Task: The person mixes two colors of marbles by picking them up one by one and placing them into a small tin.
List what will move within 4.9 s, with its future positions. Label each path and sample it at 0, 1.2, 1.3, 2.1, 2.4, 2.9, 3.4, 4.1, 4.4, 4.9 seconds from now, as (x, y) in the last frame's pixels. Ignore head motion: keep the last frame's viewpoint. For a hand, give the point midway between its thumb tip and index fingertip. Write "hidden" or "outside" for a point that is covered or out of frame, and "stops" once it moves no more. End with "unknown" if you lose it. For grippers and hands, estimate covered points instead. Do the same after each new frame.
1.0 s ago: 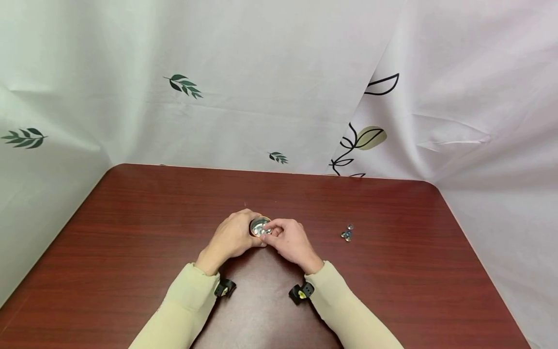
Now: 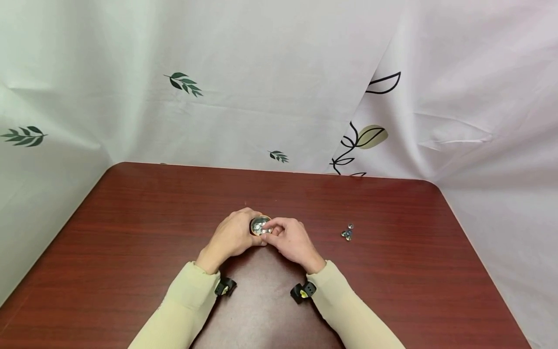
right hand: (257, 235) (284, 229) (288, 229) (322, 232) (333, 235) (342, 238) (349, 240) stops

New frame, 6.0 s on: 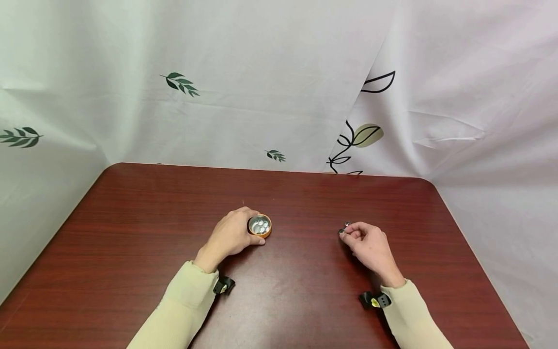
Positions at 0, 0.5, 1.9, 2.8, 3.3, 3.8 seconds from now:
green glass marble: (341, 231) (333, 229) (296, 226) (272, 225) (266, 225) (259, 227)
right hand: (341, 237) (330, 234) (294, 231) (267, 229) (261, 229) (254, 231)

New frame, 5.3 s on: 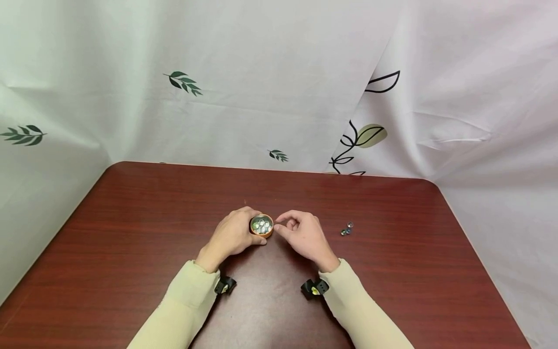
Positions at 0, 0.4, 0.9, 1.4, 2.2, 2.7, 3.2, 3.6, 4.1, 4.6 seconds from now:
right hand: (271, 227) (286, 226) (312, 220) (333, 216) (351, 218) (349, 224) stops

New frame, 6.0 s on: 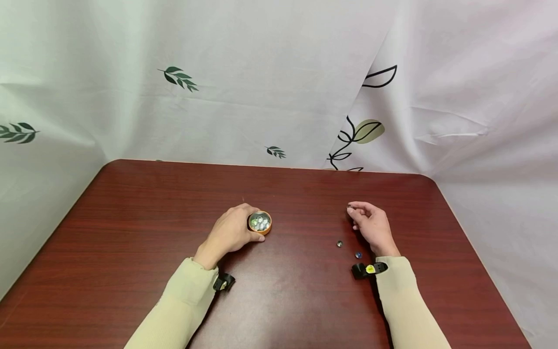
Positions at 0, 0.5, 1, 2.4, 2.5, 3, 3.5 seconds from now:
pale blue glass marble: (350, 206) (349, 204) (350, 201) (361, 200) (363, 200) (356, 199) (288, 211)
right hand: (346, 208) (346, 205) (347, 204) (360, 201) (362, 200) (354, 200) (285, 215)

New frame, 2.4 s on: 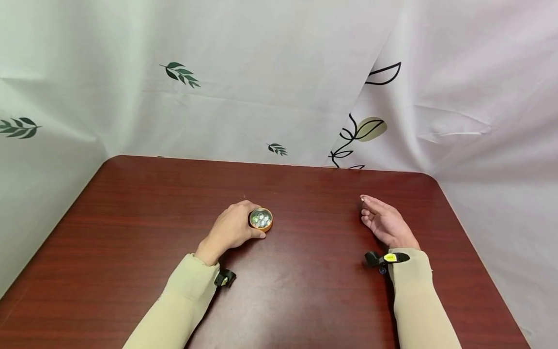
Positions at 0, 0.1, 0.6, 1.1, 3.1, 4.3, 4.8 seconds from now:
pale blue glass marble: (363, 198) (365, 198) (358, 198) (290, 209) hidden hidden hidden
dark green glass marble: (346, 240) (346, 240) (346, 240) (346, 240) hidden (438, 275) (414, 261)
right hand: (362, 199) (364, 198) (356, 198) (286, 213) unknown

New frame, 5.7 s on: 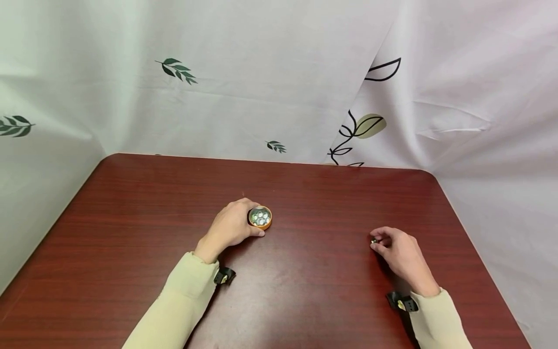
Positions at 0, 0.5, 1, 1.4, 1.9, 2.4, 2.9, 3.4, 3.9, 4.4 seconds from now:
dark blue glass marble: hidden hidden (382, 244) (382, 243) (382, 241) (381, 233) (366, 226) (334, 224) (302, 219) (275, 216)
right hand: (371, 244) (378, 252) (378, 248) (378, 248) (381, 246) (381, 236) (365, 229) (332, 226) (300, 221) (271, 219)

